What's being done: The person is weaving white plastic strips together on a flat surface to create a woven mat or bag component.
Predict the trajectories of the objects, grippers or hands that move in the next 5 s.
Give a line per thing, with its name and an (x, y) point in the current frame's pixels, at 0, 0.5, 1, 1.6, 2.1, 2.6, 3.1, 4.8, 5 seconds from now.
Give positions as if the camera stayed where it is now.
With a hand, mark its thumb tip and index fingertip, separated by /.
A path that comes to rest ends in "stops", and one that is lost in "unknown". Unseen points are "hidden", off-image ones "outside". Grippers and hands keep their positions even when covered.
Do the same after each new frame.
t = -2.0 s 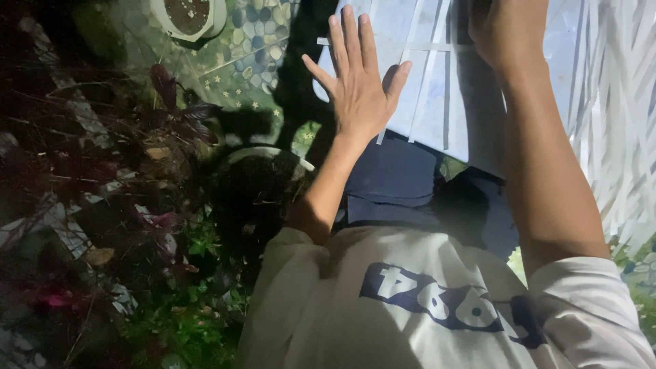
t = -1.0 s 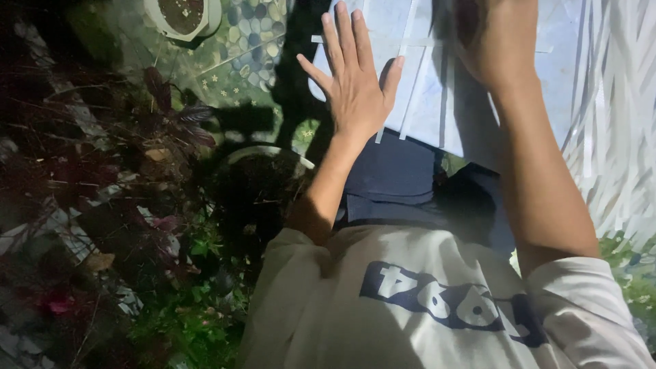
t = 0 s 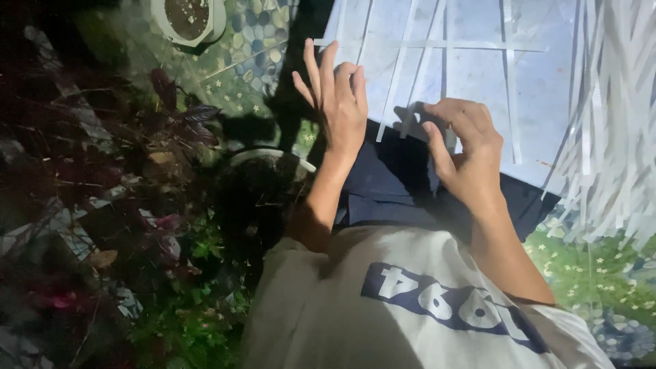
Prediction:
white plastic strip: (401, 53) (401, 53) (401, 53) (401, 53) (401, 53) (401, 53) (394, 65) (393, 88) (391, 90)
white plastic strip: (424, 51) (424, 51) (424, 51) (424, 51) (424, 51) (424, 51) (424, 51) (424, 51) (412, 73)
white plastic strip: hidden hidden hidden (557, 163) (539, 87) outside outside hidden outside
left hand: (356, 67)/(358, 75) (378, 64)/(353, 70) (374, 88)/(369, 93) (448, 152)/(439, 134) outside (353, 18)/outside (362, 18)/outside (338, 17)/outside (341, 19)/outside
right hand: (429, 122)/(427, 112) (431, 134)/(429, 123) (437, 140)/(433, 125) (618, 97)/(585, 92) unknown

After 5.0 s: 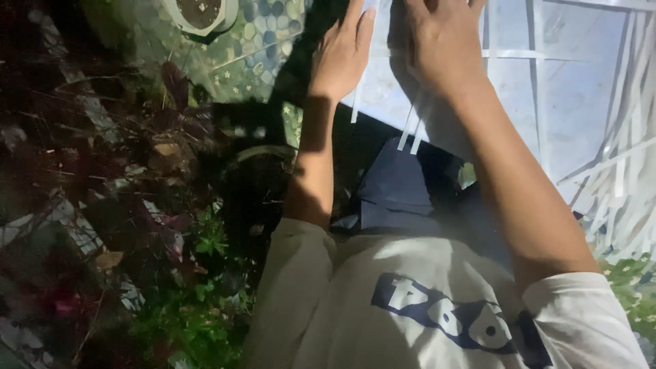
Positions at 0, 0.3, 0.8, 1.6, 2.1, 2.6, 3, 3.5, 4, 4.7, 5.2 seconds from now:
white plastic strip: (417, 97) (415, 101) (429, 64) (413, 95) (410, 100) (403, 62) (402, 61) (402, 101) (407, 76) (396, 61) (391, 50)
white plastic strip: (451, 80) (418, 126) (420, 121) (420, 121) (420, 121) (420, 121) (420, 121) (423, 122) (450, 117) stops
left hand: (368, 18)/outside (369, 17)/outside (366, 19)/outside (367, 21)/(369, 1) (365, 22)/(370, 0) (367, 21)/outside (370, 18)/outside (368, 14)/outside stops

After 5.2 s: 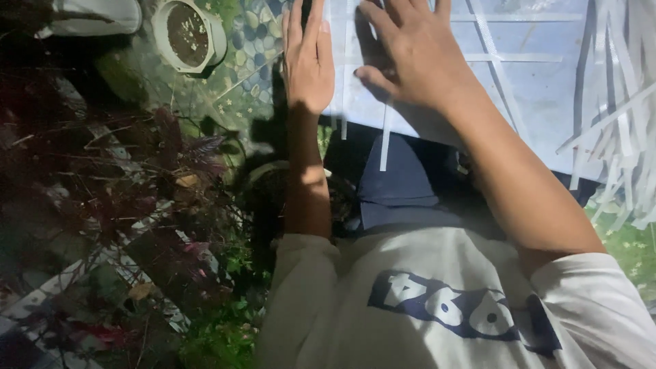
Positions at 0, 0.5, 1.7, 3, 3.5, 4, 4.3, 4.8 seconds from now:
white plastic strip: (347, 56) (341, 112) stops
white plastic strip: (388, 113) (388, 113) (397, 120) hidden hidden (359, 65) stops
white plastic strip: hidden hidden hidden hidden hidden (491, 130) (491, 130) (459, 54)
left hand: (322, 31)/outside (326, 29)/outside (345, 14)/outside stops
right hand: (362, 67)/(365, 2) (367, 52)/(372, 17) (344, 79)/(354, 3) unknown

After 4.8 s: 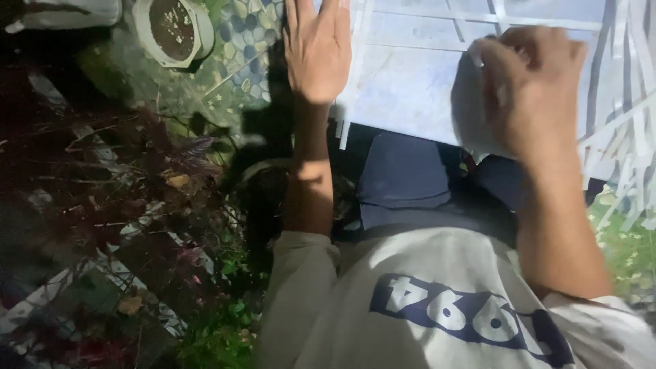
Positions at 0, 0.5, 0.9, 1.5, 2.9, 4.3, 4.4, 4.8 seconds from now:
white plastic strip: (472, 51) (402, 61) (372, 71) (365, 72) (357, 81) stops
right hand: (492, 68)/(483, 40) (407, 53)/(407, 74) (378, 73)/(384, 43) (359, 71)/(381, 21) (358, 89)/(371, 25) (353, 75)/(366, 14) stops

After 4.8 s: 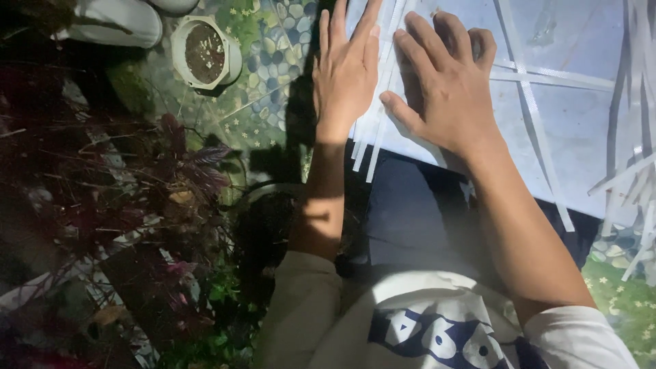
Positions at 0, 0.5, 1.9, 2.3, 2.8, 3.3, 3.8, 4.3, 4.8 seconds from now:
white plastic strip: (391, 86) (396, 86) (391, 89) (392, 89) (393, 92) (398, 92) (398, 93) (401, 92) (407, 89)
right hand: (383, 92)/(399, 37) (386, 96)/(410, 35) (377, 94)/(402, 67) (379, 100)/(406, 76) (368, 100)/(396, 51) (375, 97)/(401, 50) (377, 99)/(409, 53) (379, 107)/(404, 44) (388, 107)/(423, 55)

